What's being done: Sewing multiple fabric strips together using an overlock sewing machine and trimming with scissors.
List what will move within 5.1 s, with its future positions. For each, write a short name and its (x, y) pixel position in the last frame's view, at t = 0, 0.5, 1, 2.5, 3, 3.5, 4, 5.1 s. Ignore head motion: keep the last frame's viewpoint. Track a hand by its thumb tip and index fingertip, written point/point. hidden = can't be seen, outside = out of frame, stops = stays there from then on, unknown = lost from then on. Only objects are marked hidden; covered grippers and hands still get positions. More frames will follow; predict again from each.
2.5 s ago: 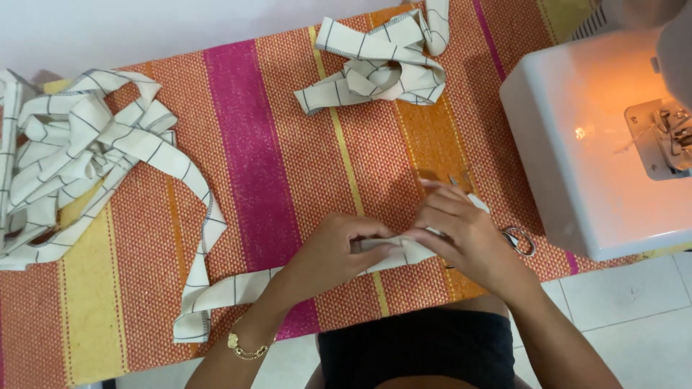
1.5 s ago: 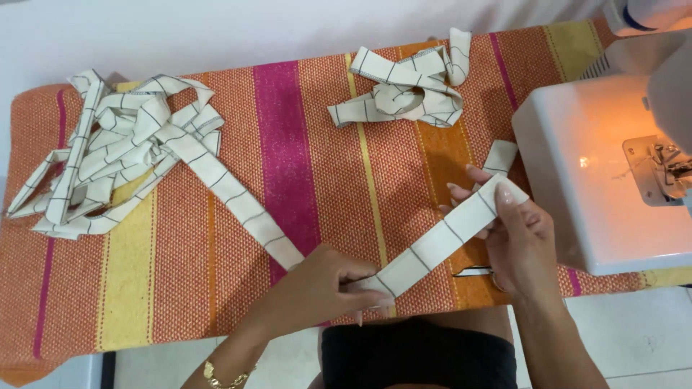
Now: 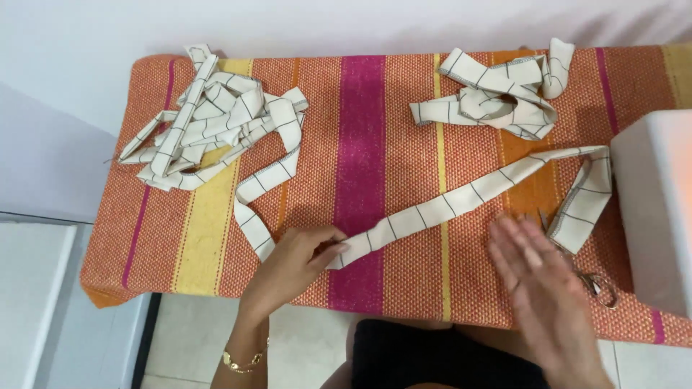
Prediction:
white checked fabric strip: (405, 221) (467, 256) (439, 235) (457, 257) (490, 244) (509, 197) (507, 237) (537, 228)
left hand: (351, 250)/(354, 252) (417, 304)/(415, 304) (287, 278)/(293, 278) (404, 313)/(386, 313) (360, 344)/(338, 331) (399, 312)/(412, 282) (403, 328)/(380, 328) (448, 289)/(448, 297)
right hand: (527, 254)/(509, 224) (558, 200)/(548, 168) (631, 167)/(634, 136) (513, 223)/(481, 197) (635, 162)/(614, 139) (445, 292)/(444, 252) (542, 226)/(548, 172) (559, 254)/(550, 215)

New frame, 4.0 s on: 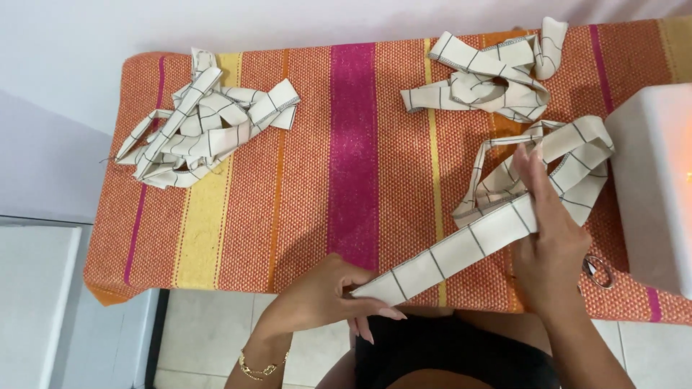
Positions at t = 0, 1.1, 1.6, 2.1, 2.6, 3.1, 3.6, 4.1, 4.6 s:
white checked fabric strip: (497, 225) (528, 215) (517, 251) (509, 205) (443, 264) (355, 198) (395, 202) (459, 225) (496, 238)
left hand: (396, 318)/(373, 319) (439, 279)/(440, 287) (397, 322)/(371, 319) (425, 311)/(410, 308) (261, 335)/(277, 319) (172, 184)/(207, 195) (356, 197)/(344, 185) (398, 251)/(397, 254) (417, 284)/(419, 286)
right hand: (535, 214)/(538, 158) (550, 240)/(543, 202) (619, 209)/(621, 178) (464, 247)/(457, 240) (630, 216)/(654, 264) (539, 201)/(554, 214) (453, 250)/(446, 238) (535, 198)/(525, 177) (479, 262)/(425, 206)

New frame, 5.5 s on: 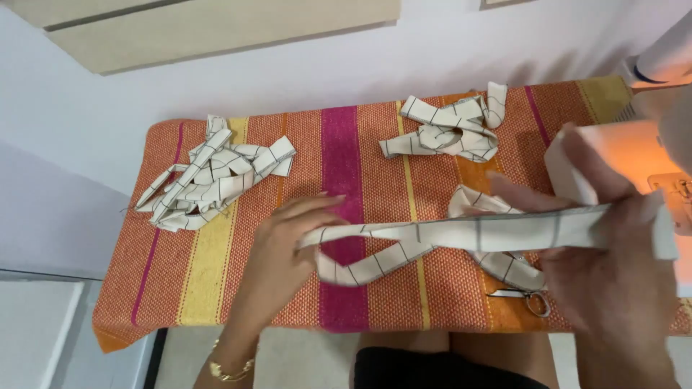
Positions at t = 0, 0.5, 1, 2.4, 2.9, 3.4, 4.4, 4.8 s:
white checked fabric strip: (465, 234) (413, 257) (425, 288) (432, 98) (417, 122) (376, 66) (403, 117) (403, 117)
white checked fabric strip: hidden hidden hidden hidden hidden hidden (232, 118) (241, 172)
left hand: (313, 244)/(348, 224) (214, 270)/(237, 274) (294, 304)/(315, 300) (469, 165)/(516, 179) (482, 222)/(484, 223) (350, 82)/(350, 76) (261, 92)/(264, 110) outside/(1, 70)
right hand: (633, 198)/(567, 141) (596, 175)/(541, 158) (470, 328)/(436, 318) unknown

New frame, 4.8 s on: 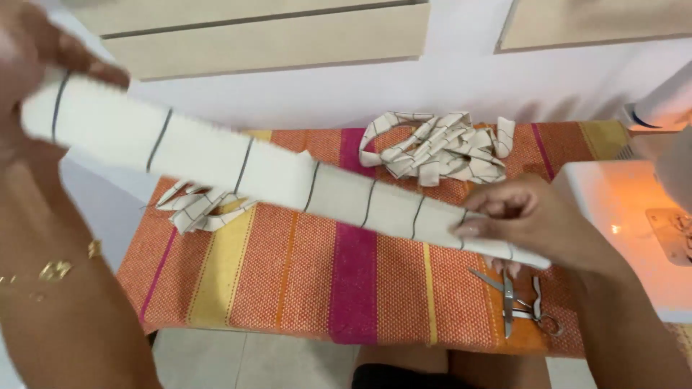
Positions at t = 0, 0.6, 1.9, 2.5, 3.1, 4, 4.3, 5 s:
white checked fabric strip: (287, 178) (309, 284) (366, 298) (354, 275) (404, 315) (447, 311) (445, 309) (394, 271)
left hand: (68, 79)/(88, 72) (452, 301)/(451, 269) (422, 319)/(413, 328) (451, 315)/(436, 324) (369, 344)/(331, 345) (419, 332)/(408, 342) (400, 349)/(392, 344) (221, 288)/(195, 304)
right hand: (461, 234)/(455, 237) (500, 294)/(495, 292) (534, 238)/(509, 225) (499, 330)/(471, 327) (552, 242)/(525, 225) (535, 248)/(502, 231) (557, 238)/(527, 217) (575, 226)/(556, 215)

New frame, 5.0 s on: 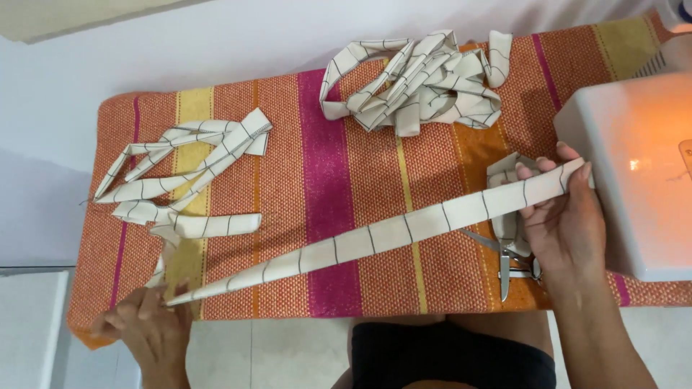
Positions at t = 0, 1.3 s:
white checked fabric strip: (373, 238) (407, 228)
left hand: (188, 275)/(161, 298) (421, 241)/(430, 234)
right hand: (584, 164)/(560, 150) (420, 238)/(419, 221)

